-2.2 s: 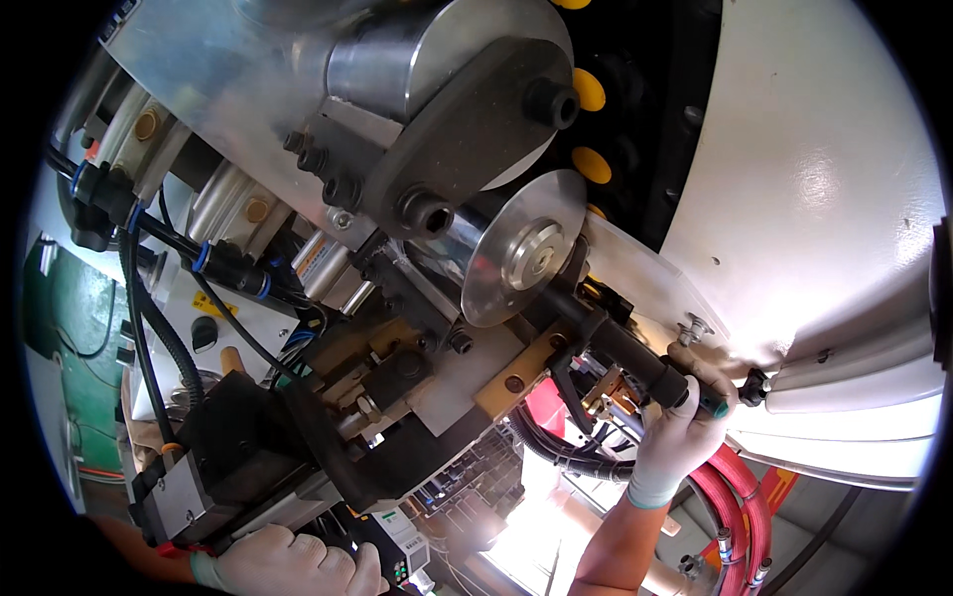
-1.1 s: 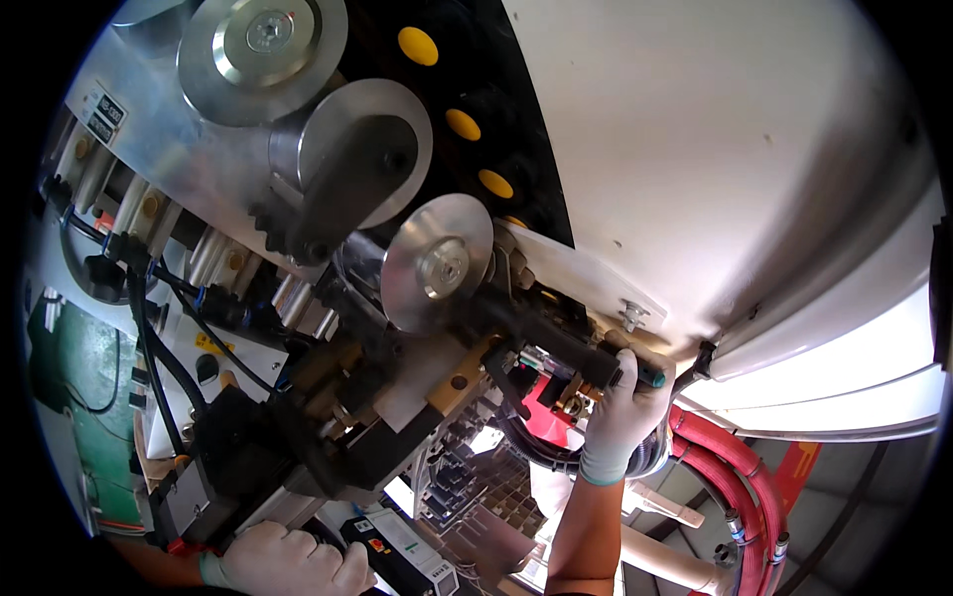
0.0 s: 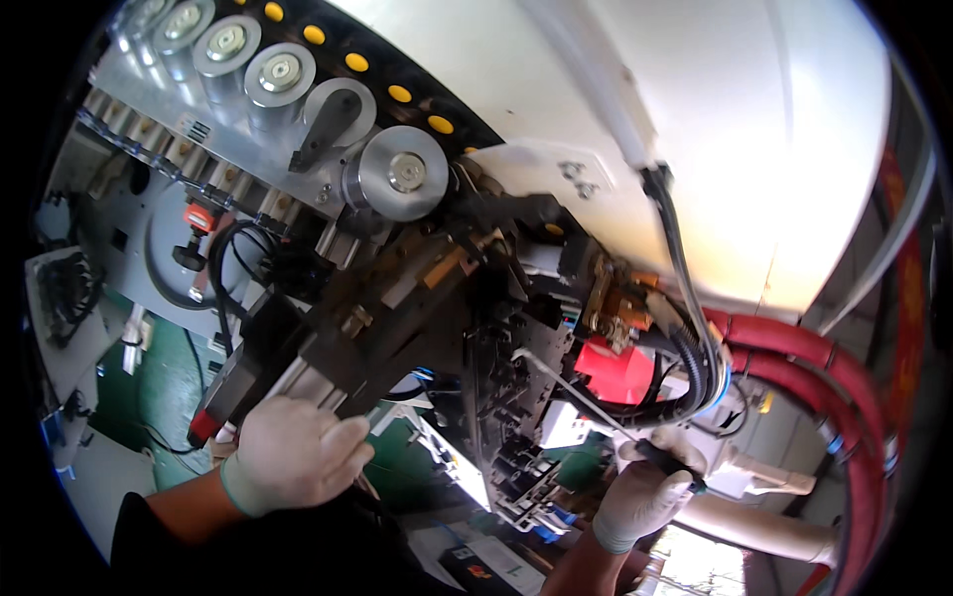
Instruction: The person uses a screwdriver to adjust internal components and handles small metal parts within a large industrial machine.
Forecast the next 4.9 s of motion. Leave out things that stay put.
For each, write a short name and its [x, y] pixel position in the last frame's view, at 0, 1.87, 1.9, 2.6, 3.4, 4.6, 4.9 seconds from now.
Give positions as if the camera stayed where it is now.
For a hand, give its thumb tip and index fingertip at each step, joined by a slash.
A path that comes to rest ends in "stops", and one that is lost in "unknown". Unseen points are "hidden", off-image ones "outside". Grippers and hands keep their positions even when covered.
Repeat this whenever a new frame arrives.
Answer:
screwdriver with black and teal handle: [643, 448] [538, 473] [537, 471] [543, 405] [591, 297] [579, 245] [597, 269]
small thin metal rod: hidden [255, 486] [264, 487] [314, 443] hidden hidden hidden
left hand: [362, 452]/[356, 432] [270, 467]/[280, 450] [279, 466]/[290, 449] [316, 414]/[334, 402] [370, 483]/[379, 456] [361, 494]/[371, 470] [356, 489]/[368, 467]
right hand: [685, 481]/[676, 437] [570, 497]/[547, 470] [565, 496]/[546, 470] [530, 445]/[552, 416] [571, 298]/[589, 275] [556, 216]/[556, 231] [573, 245]/[572, 250]

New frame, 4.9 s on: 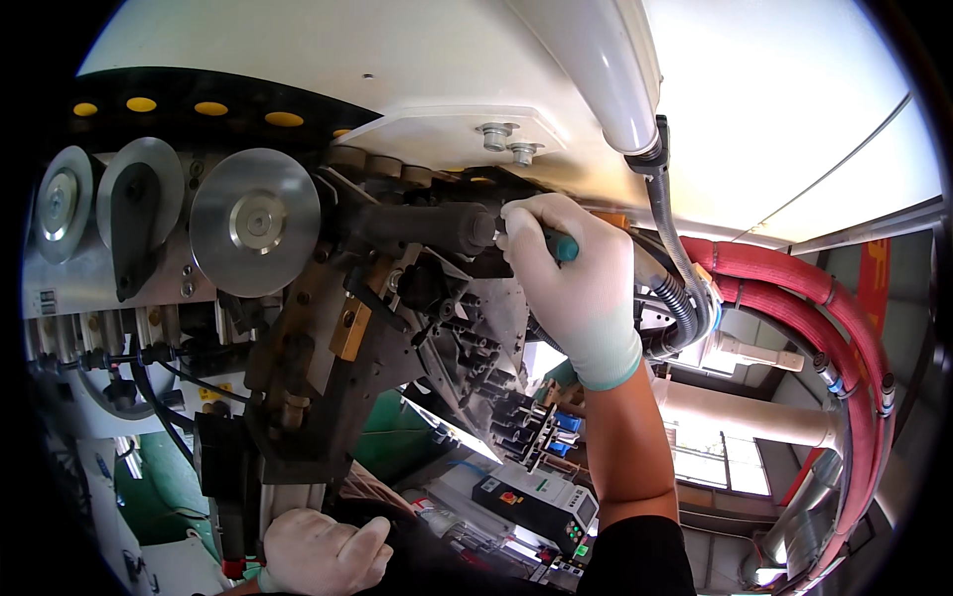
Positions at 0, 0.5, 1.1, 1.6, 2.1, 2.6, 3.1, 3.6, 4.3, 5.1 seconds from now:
screwdriver with black and teal handle: [555, 243] [552, 246] [538, 272] [543, 329] [549, 308] [557, 330] [584, 263] [551, 215] [592, 193] [574, 181]
right hand: [516, 219]/[515, 221] [516, 217]/[517, 219] [499, 242]/[492, 242] [515, 310]/[509, 283] [520, 290]/[520, 265] [530, 307]/[520, 285] [557, 264]/[563, 239] [522, 223]/[524, 199] [556, 188]/[563, 182] [532, 180]/[551, 174]

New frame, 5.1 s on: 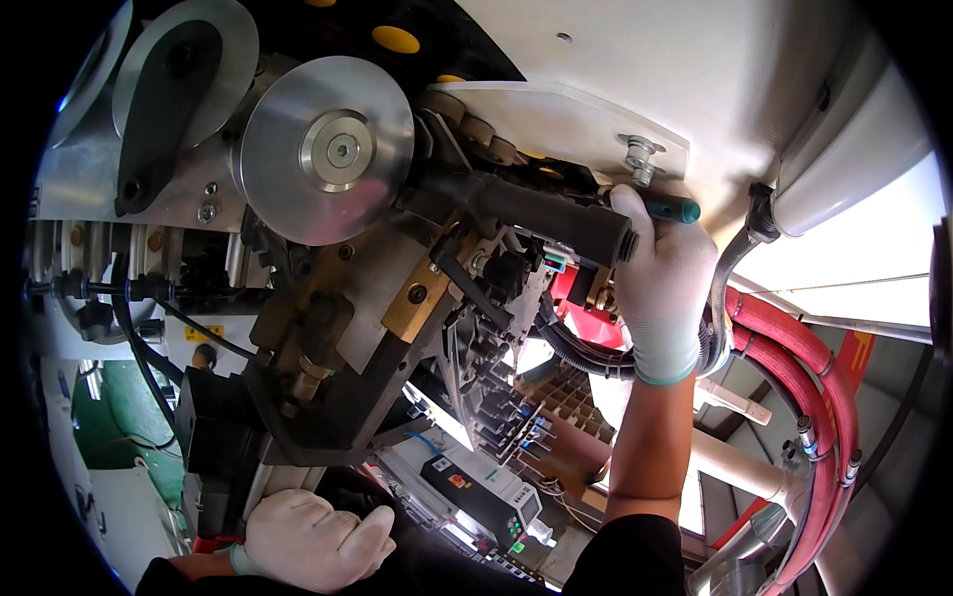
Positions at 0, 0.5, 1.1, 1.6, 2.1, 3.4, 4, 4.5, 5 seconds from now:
screwdriver with black and teal handle: [655, 206] [675, 228] [658, 209] [688, 235] [698, 231] [662, 431] [456, 480] [369, 359] [335, 315]
small thin metal rod: hidden hidden hidden hidden hidden hidden [326, 494] [306, 461] [312, 459]
left hand: [371, 535]/[380, 514] [372, 534]/[379, 511] [387, 534]/[384, 509] [396, 534]/[395, 513] [404, 542]/[399, 514] [371, 524]/[374, 504] [336, 474]/[340, 465] [327, 452]/[322, 430] [334, 452]/[331, 430]
right hand: [619, 192]/[632, 190] [644, 200]/[643, 193] [619, 192]/[632, 191] [657, 212]/[653, 200] [670, 211]/[663, 201] [686, 477]/[690, 407] [463, 502]/[462, 475] [359, 367]/[373, 334] [331, 319]/[344, 309]

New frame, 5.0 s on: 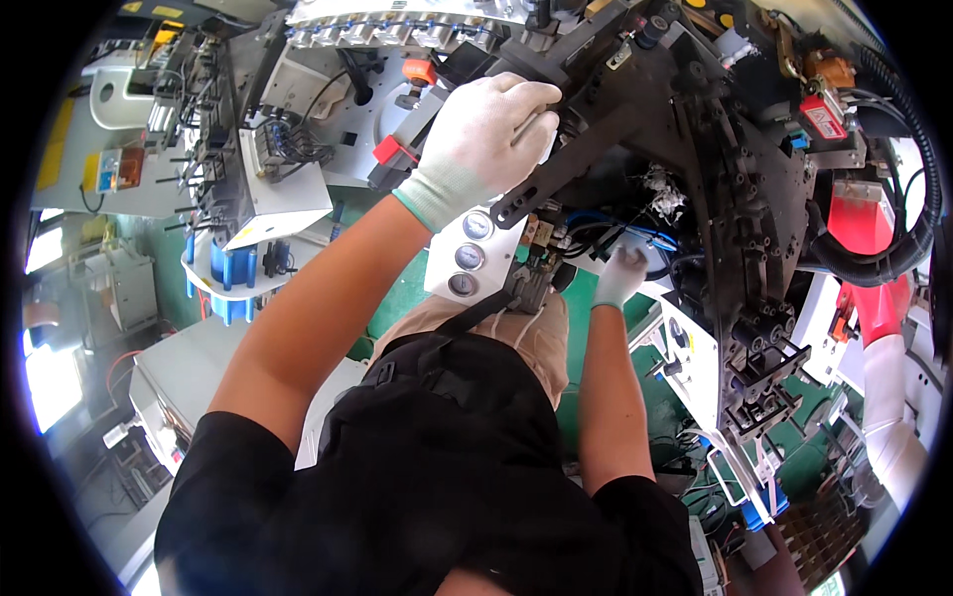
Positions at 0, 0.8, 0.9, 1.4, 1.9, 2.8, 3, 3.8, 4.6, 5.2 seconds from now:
screwdriver with black and teal handle: [622, 243] [635, 220] [639, 230] [599, 326] [688, 59] [695, 42] [692, 39] [676, 36] [677, 42] [696, 40]
left hand: [547, 118]/[551, 96] [551, 117]/[559, 100] [549, 117]/[558, 101] [544, 166]/[560, 133] [549, 183]/[564, 147] [548, 194]/[559, 169] stops
right hand: [617, 239]/[632, 244] [649, 215]/[637, 209] [648, 225]/[637, 216] [612, 319]/[593, 304] [706, 65]/[684, 39] [709, 27]/[696, 23] [707, 27]/[692, 20] [690, 38]/[672, 26] [688, 45]/[674, 31] [706, 36]/[695, 28]

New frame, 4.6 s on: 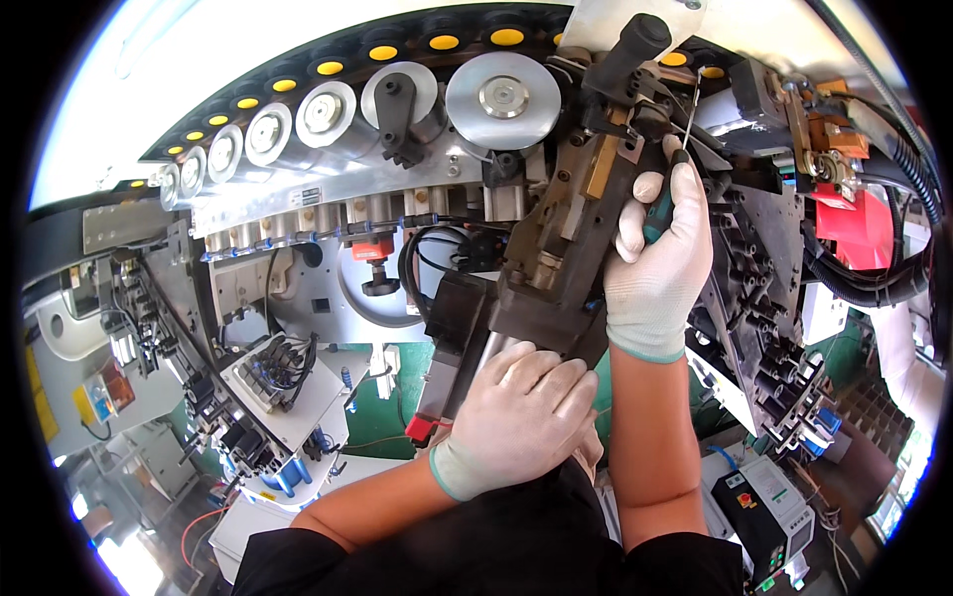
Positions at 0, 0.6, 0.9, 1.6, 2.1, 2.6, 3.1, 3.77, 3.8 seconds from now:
screwdriver with black and teal handle: [675, 164] [693, 147] [694, 146] [689, 160] [682, 157] [680, 164] [679, 162] [687, 232] [695, 245]
right hand: [692, 173]/[665, 140] [708, 143]/[686, 123] [709, 141]/[686, 120] [705, 160]/[680, 134] [701, 158]/[677, 130] [698, 170]/[670, 138] [694, 167]/[671, 136] [698, 242]/[678, 196] [700, 258]/[683, 209]

